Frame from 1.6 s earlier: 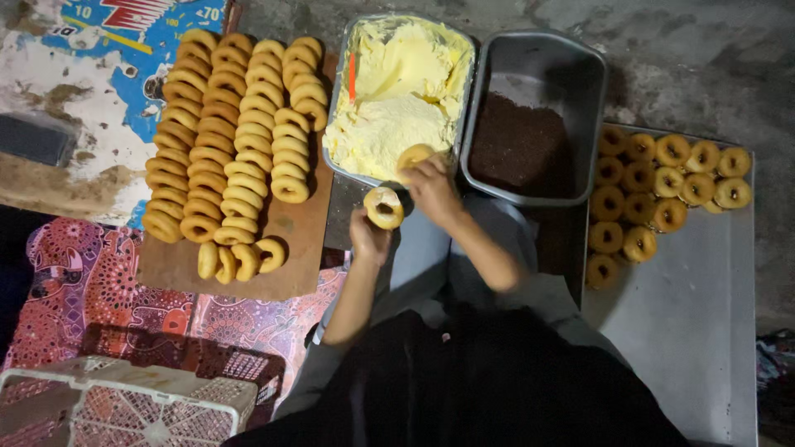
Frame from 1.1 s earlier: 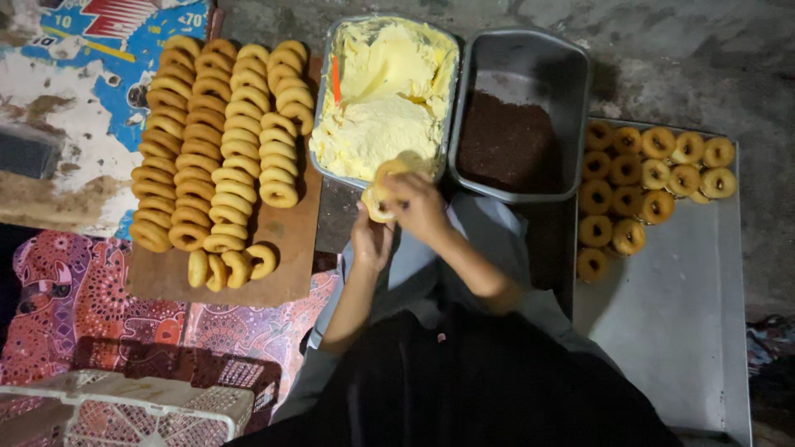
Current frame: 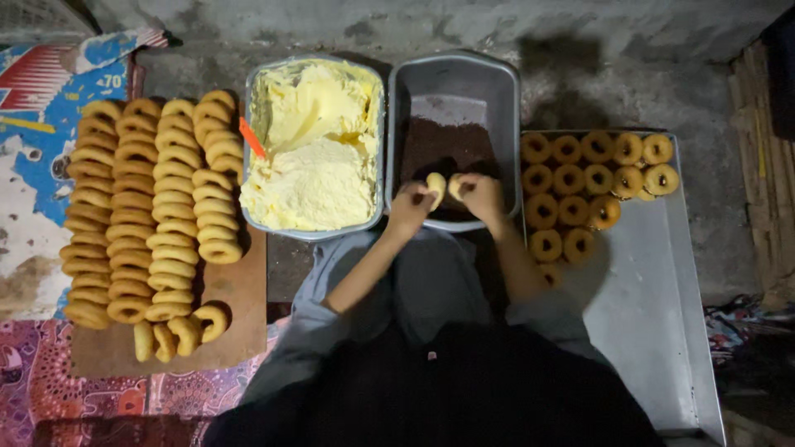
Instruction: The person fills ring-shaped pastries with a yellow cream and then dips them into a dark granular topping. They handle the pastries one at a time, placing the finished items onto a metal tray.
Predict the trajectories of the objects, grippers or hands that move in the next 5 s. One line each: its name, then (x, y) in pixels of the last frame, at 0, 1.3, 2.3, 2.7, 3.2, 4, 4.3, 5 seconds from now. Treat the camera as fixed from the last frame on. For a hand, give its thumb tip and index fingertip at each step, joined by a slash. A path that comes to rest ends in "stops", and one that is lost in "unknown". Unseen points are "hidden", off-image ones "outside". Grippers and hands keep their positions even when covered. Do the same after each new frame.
golden ring donut: (435, 190) (606, 264) (580, 278) stops
golden ring donut: (220, 251) (220, 251) (239, 252) (336, 280) (312, 252) (324, 247) (336, 238) (450, 183)
golden ring donut: hidden hidden hidden (364, 242) (337, 195) (334, 219) (352, 233) (480, 175)
left hand: (433, 194)/(425, 193) (361, 214)/(332, 199) (239, 249)/(228, 256) (312, 261)/(326, 260) (284, 245)/(308, 235) (297, 247)/(320, 232) (316, 236)/(336, 223) (445, 190)/(444, 181)
right hand: (463, 183)/(462, 176) (616, 263)/(607, 250) (458, 239)/(462, 222) (355, 251)/(361, 234) (338, 214)/(325, 203) (337, 245)/(327, 232) (362, 253)/(350, 243) (501, 171)/(491, 167)

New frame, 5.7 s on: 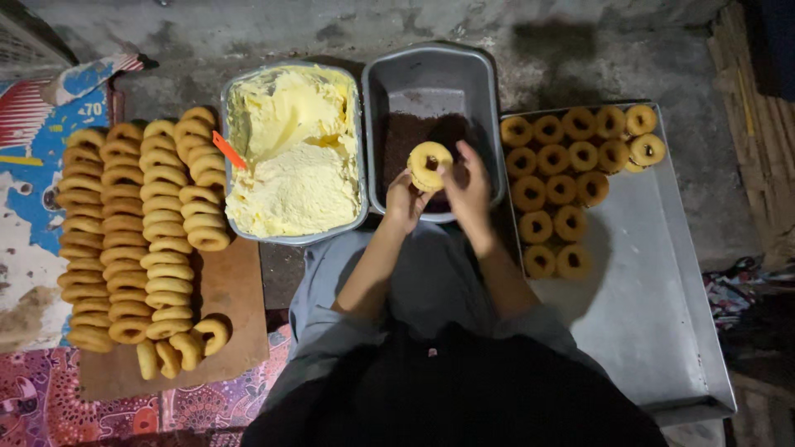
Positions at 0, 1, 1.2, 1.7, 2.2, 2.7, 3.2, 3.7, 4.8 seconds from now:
golden ring donut: (430, 165) (600, 224) (593, 223) (565, 228) stops
orange-handled spatula: (230, 151) (230, 151) (230, 151) (252, 151) (269, 150) (338, 80) (365, 153) (357, 194) (346, 205)
left hand: (411, 170)/(425, 160) (352, 260)/(328, 247) (352, 253)/(326, 237) (351, 247)/(313, 232) stops
right hand: (444, 169)/(460, 147) (600, 221)/(612, 216) (569, 196)/(589, 187) (246, 151)/(218, 130) (284, 143)/(288, 141) (353, 82)/(361, 79) (380, 156)/(380, 158) (362, 191)/(367, 202) (356, 235)/(339, 207)

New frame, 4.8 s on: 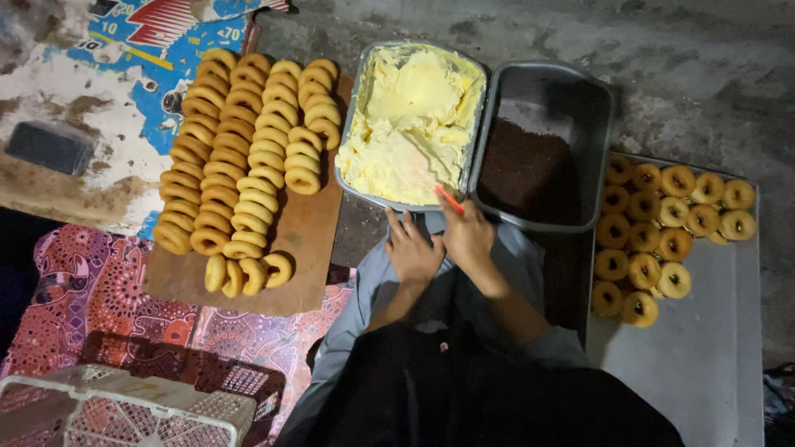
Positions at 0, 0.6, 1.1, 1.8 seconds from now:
orange-handled spatula: (446, 196) (410, 199) (358, 132) (352, 139)
left hand: (435, 236)/(402, 210) (438, 236)/(407, 208) (439, 239)/(409, 216) (311, 175)/(287, 186)
right hand: (446, 227)/(441, 196) (411, 224)/(406, 202) (350, 131)/(351, 116) (398, 164)/(404, 139)

